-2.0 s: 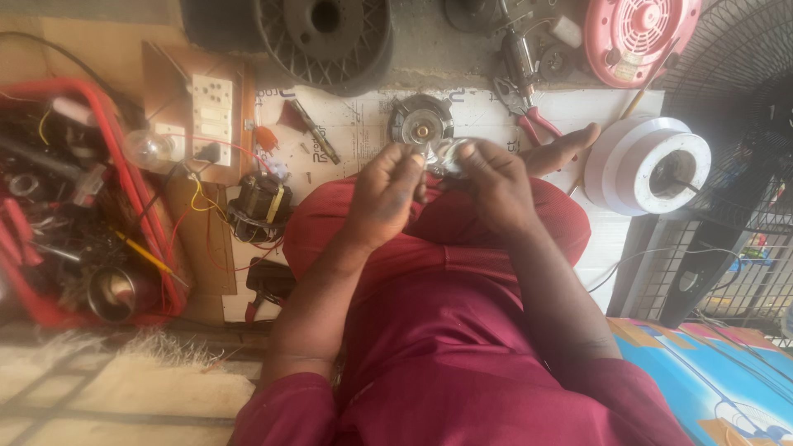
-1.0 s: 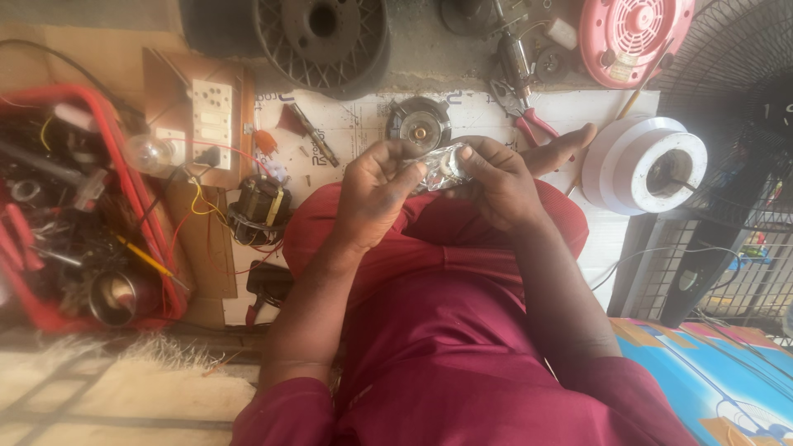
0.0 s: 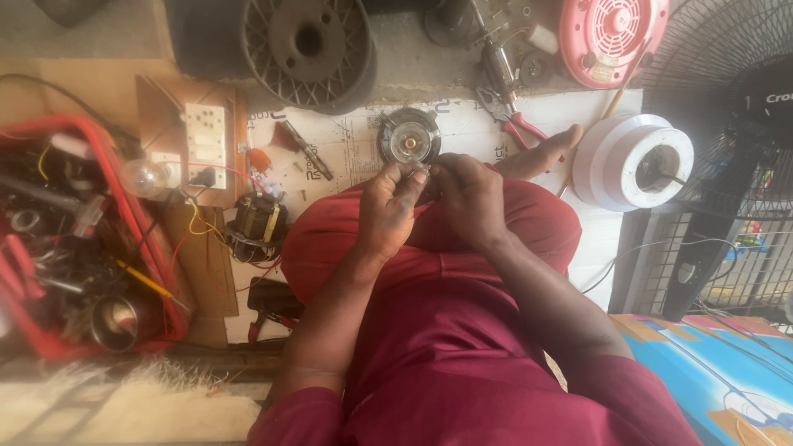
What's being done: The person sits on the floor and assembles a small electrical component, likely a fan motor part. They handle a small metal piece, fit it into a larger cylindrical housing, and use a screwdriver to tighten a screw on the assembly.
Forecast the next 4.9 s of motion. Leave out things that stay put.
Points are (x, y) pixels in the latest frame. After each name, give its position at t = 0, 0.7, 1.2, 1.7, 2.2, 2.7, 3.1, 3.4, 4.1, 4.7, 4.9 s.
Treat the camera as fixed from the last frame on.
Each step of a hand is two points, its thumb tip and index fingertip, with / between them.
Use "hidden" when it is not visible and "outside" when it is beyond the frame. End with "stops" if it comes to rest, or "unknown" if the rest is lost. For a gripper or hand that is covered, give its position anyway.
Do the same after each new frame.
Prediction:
small clear plastic packet: (429, 182) (438, 152) (460, 127) (443, 140) (443, 148) (455, 149) (451, 139) (448, 146) (448, 145) (448, 154) (448, 157)
cream felt ring: hidden (437, 140) (461, 122) (439, 136) hidden hidden hidden hidden (446, 128) (457, 141) (457, 141)
left hand: (421, 172)/(430, 171) (416, 168)/(422, 173) (395, 160)/(398, 164) (448, 149)/(431, 136) (438, 130)/(443, 139) (445, 132)/(453, 141) (438, 122)/(444, 129) (436, 131)/(441, 131) (428, 131)/(434, 128) (433, 131)/(457, 118) (434, 126)/(455, 115)
right hand: (438, 169)/(433, 160) (463, 134)/(459, 129) (490, 119)/(479, 115) (469, 128)/(464, 123) (454, 149)/(461, 133) (480, 144)/(485, 136) (463, 136)/(466, 135) (471, 140)/(466, 142) (476, 139)/(478, 123) (472, 150)/(476, 138) (467, 174)/(475, 148)

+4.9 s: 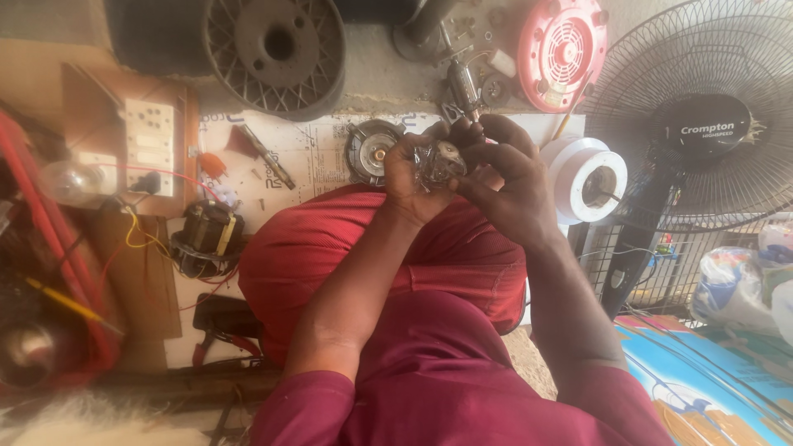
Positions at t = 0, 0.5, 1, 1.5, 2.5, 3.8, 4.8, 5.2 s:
small clear plastic packet: (437, 166) (445, 170) (474, 146) (446, 114) (399, 62) stops
shiny metal retaining washer: (434, 170) (442, 175) (433, 161) (425, 153) (437, 152) (402, 156) (422, 146) (429, 142)
cream felt ring: (447, 151) (444, 149) (439, 145) (436, 131) (445, 127) (411, 132) (405, 153) (452, 144)
left hand: (424, 135)/(446, 126) (433, 140)/(458, 128) (423, 132)/(451, 123) (413, 120)/(445, 112) (419, 124)/(450, 115) (411, 129)/(418, 121) (375, 144)/(388, 137) (295, 160)/(301, 153)
right hand: (457, 184)/(465, 159) (466, 170)/(468, 156) (509, 144)/(502, 133) (470, 134)/(466, 132) (447, 155)/(444, 138) (473, 132)/(472, 122) (409, 160)/(402, 143) (454, 145)/(450, 137)

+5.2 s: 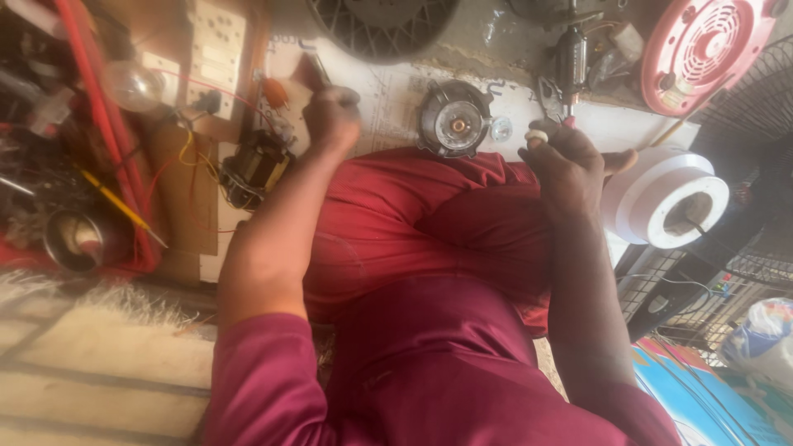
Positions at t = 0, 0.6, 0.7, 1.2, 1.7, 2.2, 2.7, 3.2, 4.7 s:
cream felt ring: (537, 136) (540, 139) (540, 140) (540, 134) (484, 150) (481, 160) (472, 169) (428, 143) (448, 151)
small brass bushing: (458, 125) (458, 125) (458, 125) (458, 125) (458, 125) (458, 125) (458, 125) (458, 125) (449, 152)
left hand: (350, 108)/(358, 101) (359, 94)/(365, 102) (360, 93)/(365, 101) (359, 94)/(357, 80) (480, 162)/(478, 137) (479, 158)/(478, 146) (472, 169)/(473, 157) (425, 137)/(422, 124) (442, 159)/(446, 145)
right hand: (539, 139)/(536, 127) (542, 141)/(539, 135) (542, 139)/(540, 133) (540, 136)/(539, 126) (491, 157)/(505, 120) (482, 167)/(499, 129) (482, 178)/(490, 135) (460, 146)/(472, 111) (450, 162)/(452, 137)

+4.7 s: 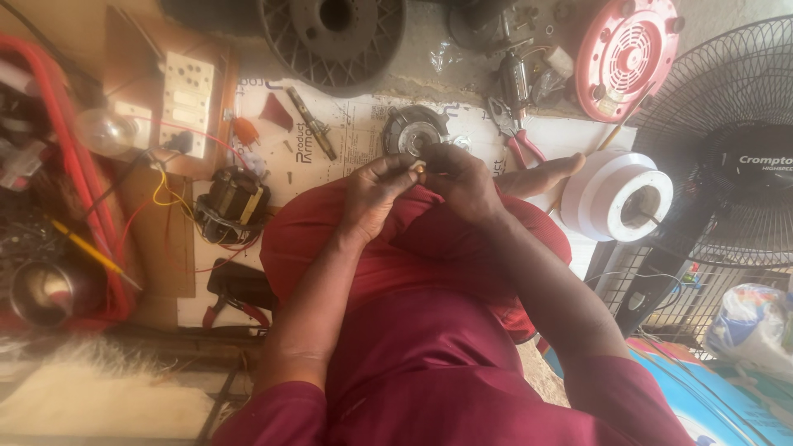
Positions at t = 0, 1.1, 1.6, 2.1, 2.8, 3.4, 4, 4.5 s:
cream felt ring: (419, 167) (419, 156) (411, 149) (411, 150) (413, 151) (410, 145) (420, 149) (418, 138)
small brass bushing: (419, 167) (419, 156) (411, 149) hidden hidden (410, 145) (420, 149) (418, 138)
left hand: (414, 175)/(416, 162) (407, 166)/(410, 155) (392, 140)/(396, 132) (404, 147)/(406, 130) (408, 155)/(413, 142) (404, 147)/(406, 128) (412, 148)/(415, 138) (414, 163)/(420, 157)
right hand: (422, 177)/(422, 155) (421, 159)/(426, 147) (429, 150)/(429, 127) (417, 147)/(426, 128) (417, 149)/(426, 128) (491, 126)/(495, 117) (454, 153)/(459, 136) (477, 148)/(469, 138)

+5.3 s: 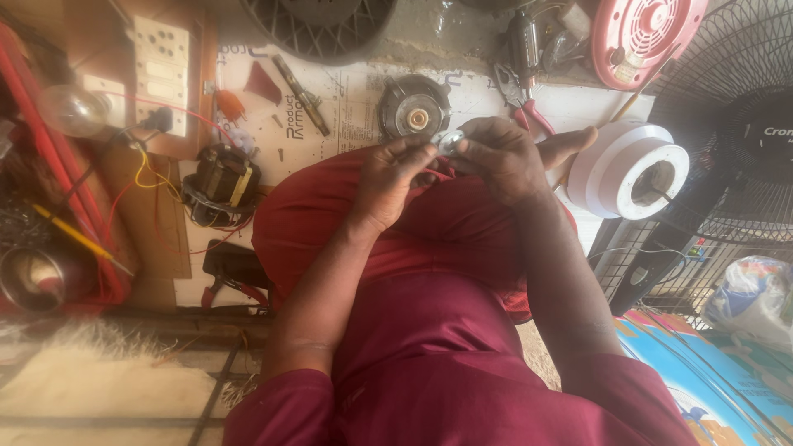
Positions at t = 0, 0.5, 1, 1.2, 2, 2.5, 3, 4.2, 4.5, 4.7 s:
shiny metal retaining washer: (449, 142) (441, 146) (445, 147) (445, 147) (442, 147) (442, 147) (437, 146) (428, 145) stops
left hand: (430, 152)/(437, 143) (429, 150)/(435, 137) (433, 154)/(438, 151) (433, 151)/(435, 150) (425, 150)/(435, 154) (428, 155)/(436, 154) (423, 153)/(433, 150) (414, 150)/(425, 147) stops
right hand: (465, 141)/(460, 134) (461, 146)/(448, 136) (462, 144)/(452, 137) (462, 146)/(454, 136) (447, 163)/(444, 140) (447, 165)/(445, 138) (442, 165)/(442, 134) (435, 159)/(439, 122) (441, 149)/(442, 134) (441, 145)/(440, 134)

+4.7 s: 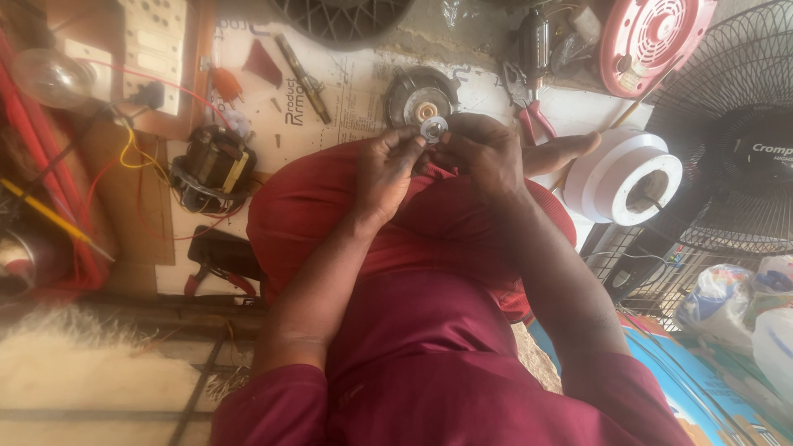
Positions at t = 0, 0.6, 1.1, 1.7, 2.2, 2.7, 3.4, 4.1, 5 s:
shiny metal retaining washer: (434, 129) (432, 134) (435, 136) (430, 118) (432, 115) (430, 115) stops
left hand: (422, 139)/(431, 134) (421, 139)/(427, 133) (424, 143)/(429, 137) (406, 120)/(405, 114) (416, 117)/(407, 104) (417, 117)/(408, 105) (418, 118)/(413, 107) (393, 108)/(391, 95) (320, 84)/(318, 86)
right hand: (449, 135)/(448, 124) (434, 154)/(440, 119) (433, 152)/(439, 118) (431, 128)/(436, 97) (426, 125)/(435, 96) (428, 124)/(437, 95) (431, 124)/(437, 108) (434, 113)/(435, 109) (487, 119)/(492, 104)

